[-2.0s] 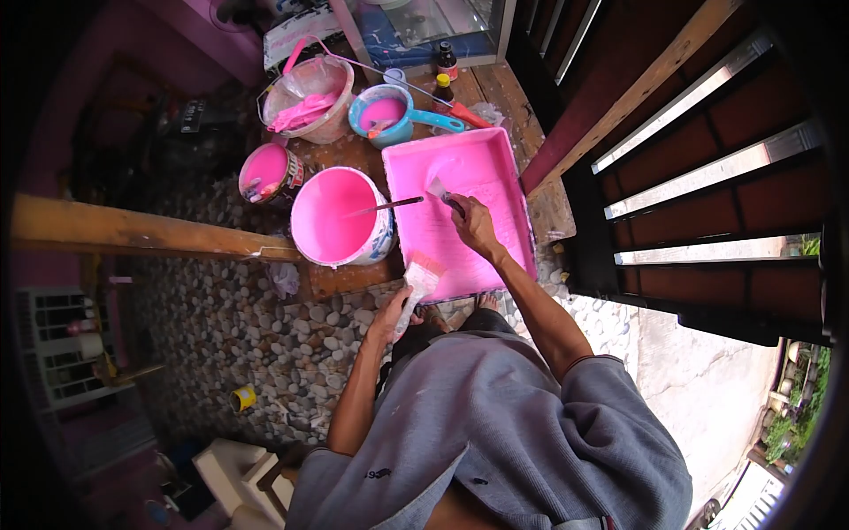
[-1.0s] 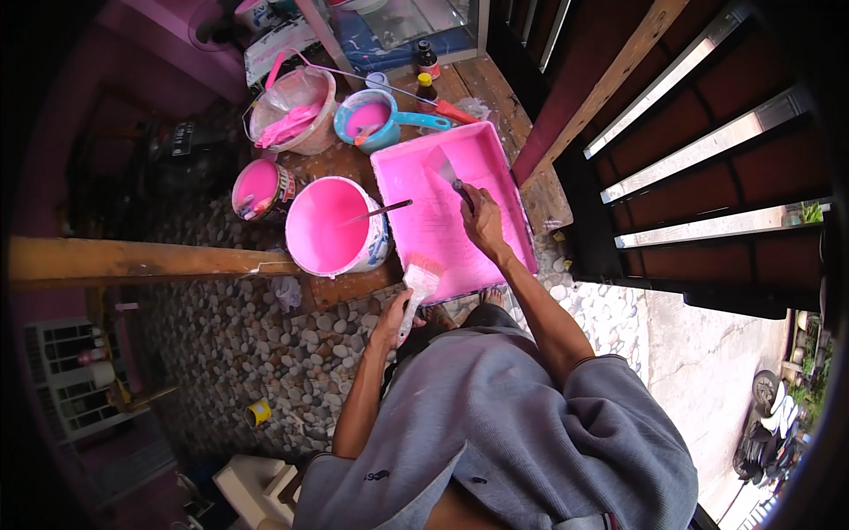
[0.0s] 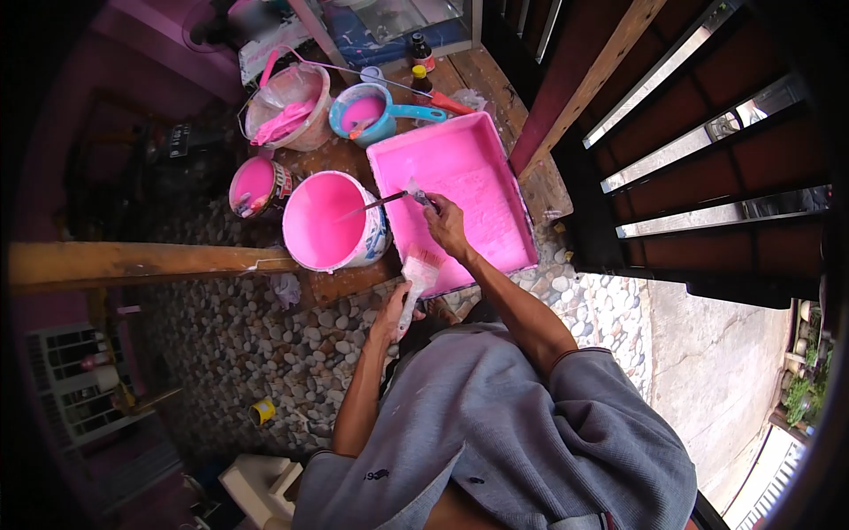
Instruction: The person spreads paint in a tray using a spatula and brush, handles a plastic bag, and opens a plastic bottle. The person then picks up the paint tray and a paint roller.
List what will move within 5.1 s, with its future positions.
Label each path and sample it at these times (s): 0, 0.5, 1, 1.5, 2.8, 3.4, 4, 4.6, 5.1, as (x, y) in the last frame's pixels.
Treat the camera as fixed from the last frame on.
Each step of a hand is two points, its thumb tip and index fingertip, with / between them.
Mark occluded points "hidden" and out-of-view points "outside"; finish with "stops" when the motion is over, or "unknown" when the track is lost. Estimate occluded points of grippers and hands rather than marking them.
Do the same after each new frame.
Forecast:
metal spatula with dark handle: (421, 197) (431, 189) (449, 180) (462, 175) (481, 204) stops
left hand: (406, 282)/(418, 291) (405, 282)/(418, 290) (406, 281)/(419, 289) (404, 281)/(416, 289) (401, 329)/(389, 314) (369, 385)/(366, 369) (287, 423)/(281, 415) (230, 393)/(231, 390) (159, 270)/(167, 265)
right hand: (428, 207)/(430, 193) (439, 200)/(441, 185) (451, 193)/(455, 178) (467, 191)/(471, 177) (488, 248)/(492, 237) (342, 379)/(332, 358) (285, 363)/(294, 362) (266, 268)/(270, 260) (185, 245)/(198, 249)

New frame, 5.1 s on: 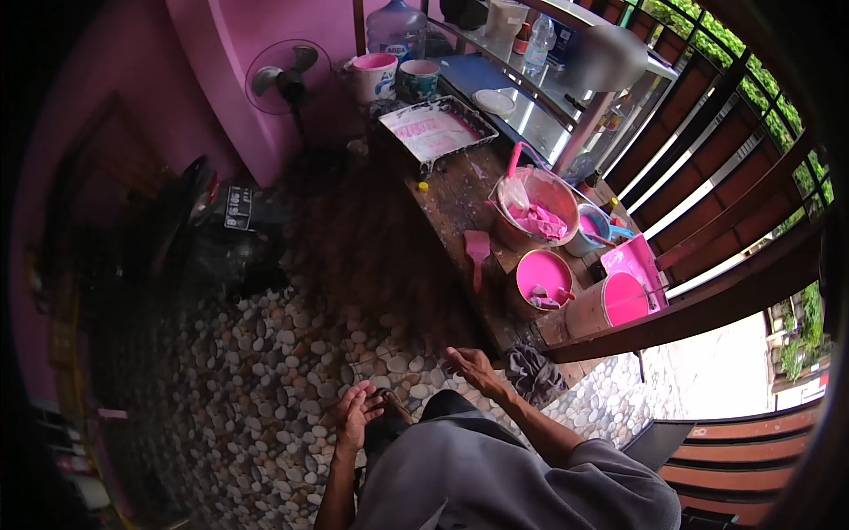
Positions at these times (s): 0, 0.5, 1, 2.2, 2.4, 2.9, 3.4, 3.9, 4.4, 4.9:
clear plastic water bottle: (539, 44) (539, 44) (539, 44) (513, 47) (501, 89) (488, 418) (552, 522) (630, 487) (682, 432) (689, 375)
blue bottle cap: hidden hidden hidden (517, 17) (513, 54) (500, 410) (557, 522) (660, 479) (707, 415) (706, 359)
left hand: (361, 394)/(367, 386) (430, 242)/(426, 241) (513, 73)/(502, 68) (523, 52)/(512, 43) (506, 98)/(511, 89) (465, 425)/(501, 416) (575, 525)/(610, 516) (655, 482)/(666, 477) (708, 423)/(706, 411) (708, 364)/(705, 351)
right hand: (453, 350)/(449, 357) (457, 263)/(442, 279) (479, 263)/(481, 267) (430, 323)/(433, 326) (435, 351)/(441, 357) (455, 413)/(500, 439) (532, 507)/(556, 521) (613, 487)/(638, 480) (670, 443)/(684, 421) (684, 391)/(691, 367)

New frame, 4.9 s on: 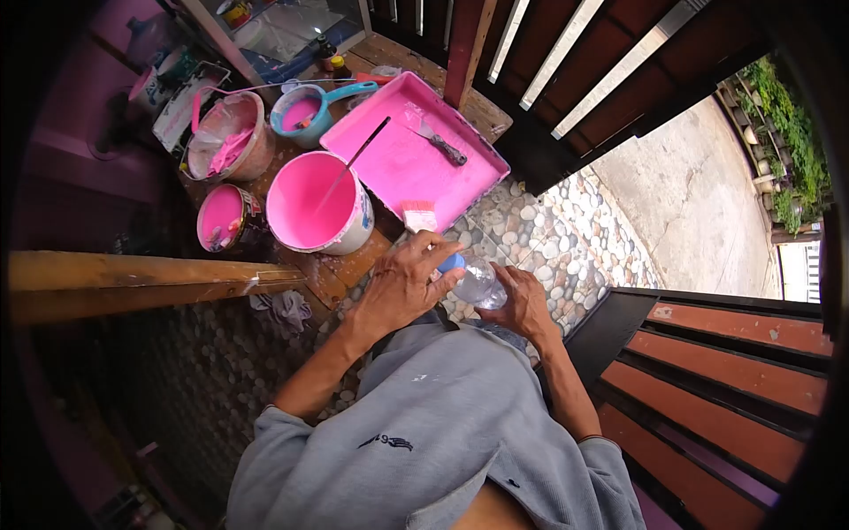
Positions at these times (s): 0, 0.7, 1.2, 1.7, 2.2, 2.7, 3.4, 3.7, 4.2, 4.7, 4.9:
clear plastic water bottle: (478, 281) (471, 220) (462, 143) (447, 123) (448, 122) (445, 122) (425, 170) (407, 231) (373, 286) (360, 289) (354, 287)
blue bottle cap: (451, 264) (416, 228) (406, 307) (409, 327) (400, 304) (385, 288) (357, 258) (342, 241) (334, 295) (320, 300) (314, 296)
left hand: (458, 274)/(451, 245) (429, 224)/(414, 235) (397, 303)/(402, 303) (396, 325)/(404, 324) (390, 300)/(396, 298) (374, 215)/(382, 222) (360, 212)/(360, 212) (349, 245)/(344, 241) (329, 283)/(328, 315) (315, 296)/(308, 317) (318, 295)/(310, 301)
right hand: (482, 309)/(492, 263) (495, 236)/(472, 193) (485, 169)/(473, 133) (456, 135)/(456, 112) (461, 118)/(436, 114) (449, 125)/(441, 114) (444, 190)/(427, 148) (434, 238)/(402, 199) (408, 282)/(370, 250) (387, 288)/(356, 258) (382, 293)/(351, 260)

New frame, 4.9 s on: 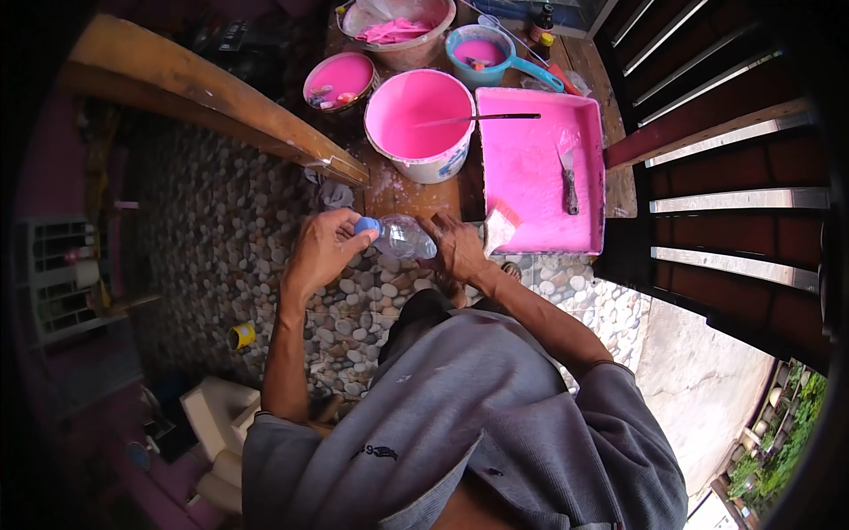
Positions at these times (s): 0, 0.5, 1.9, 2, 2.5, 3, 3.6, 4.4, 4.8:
metal spatula with dark handle: (568, 175) (568, 175) (595, 164) (596, 167) (581, 155) (572, 147) (600, 149) (548, 146) (550, 137)
clear plastic water bottle: (403, 237) (387, 211) (394, 192) stops
blue bottle cap: (366, 229) (361, 195) (379, 178) stops
left hand: (370, 230)/(358, 227) (366, 205)/(359, 186) (492, 231)/(492, 235) (492, 231)/(492, 234) (493, 223)/(501, 227) stops
right hand: (421, 262)/(420, 214) (497, 215)/(519, 194) (600, 178)/(602, 179) (598, 179)/(599, 178) (589, 167)/(591, 166) (585, 163)/(585, 161) (599, 163)/(604, 158) (557, 158)/(556, 157) (557, 155)/(559, 154)

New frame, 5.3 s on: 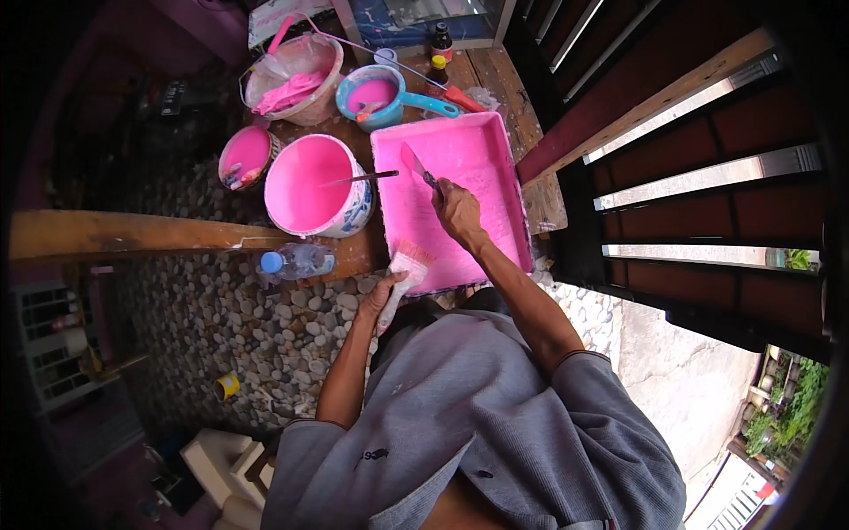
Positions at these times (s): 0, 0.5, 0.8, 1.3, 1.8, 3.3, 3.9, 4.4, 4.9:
metal spatula with dark handle: (427, 176) (485, 181) (493, 177) (461, 185) (436, 182) (485, 202) (491, 207) (477, 212) (497, 237)
right hand: (437, 191)/(441, 190) (489, 197)/(494, 191) (492, 194)/(496, 187) (469, 199)/(473, 192) (441, 199)/(444, 193) (493, 219)/(495, 214) (505, 225)/(501, 227) (492, 229)/(489, 230) (509, 250)/(509, 250)

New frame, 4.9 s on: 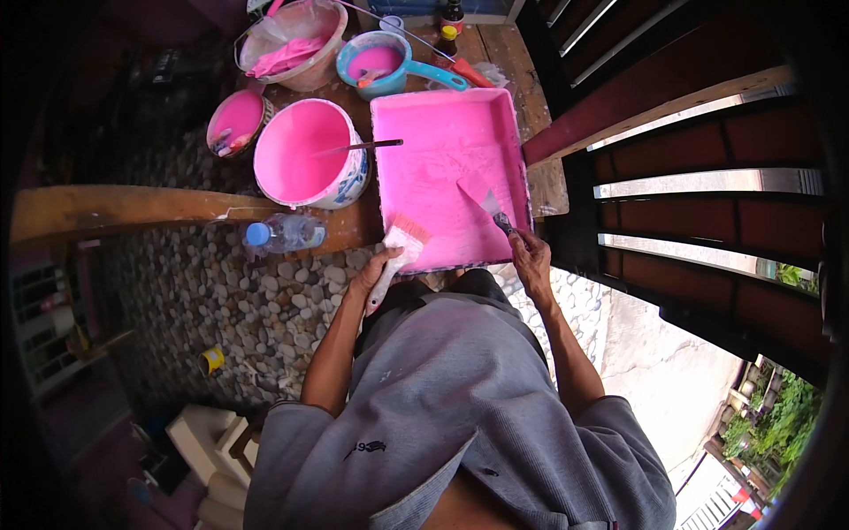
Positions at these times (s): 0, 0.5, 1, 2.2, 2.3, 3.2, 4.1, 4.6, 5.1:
metal spatula with dark handle: (499, 217) (487, 206) (485, 198) (471, 155) (468, 149) (434, 150) (426, 140) (450, 148) (502, 155)
right hand: (511, 232)/(510, 232) (504, 222)/(501, 223) (499, 220)/(494, 220) (485, 166)/(490, 163) (478, 168)/(480, 165) (450, 161)/(450, 161) (430, 160)/(435, 157) (458, 169)/(462, 167) (504, 174)/(511, 166)

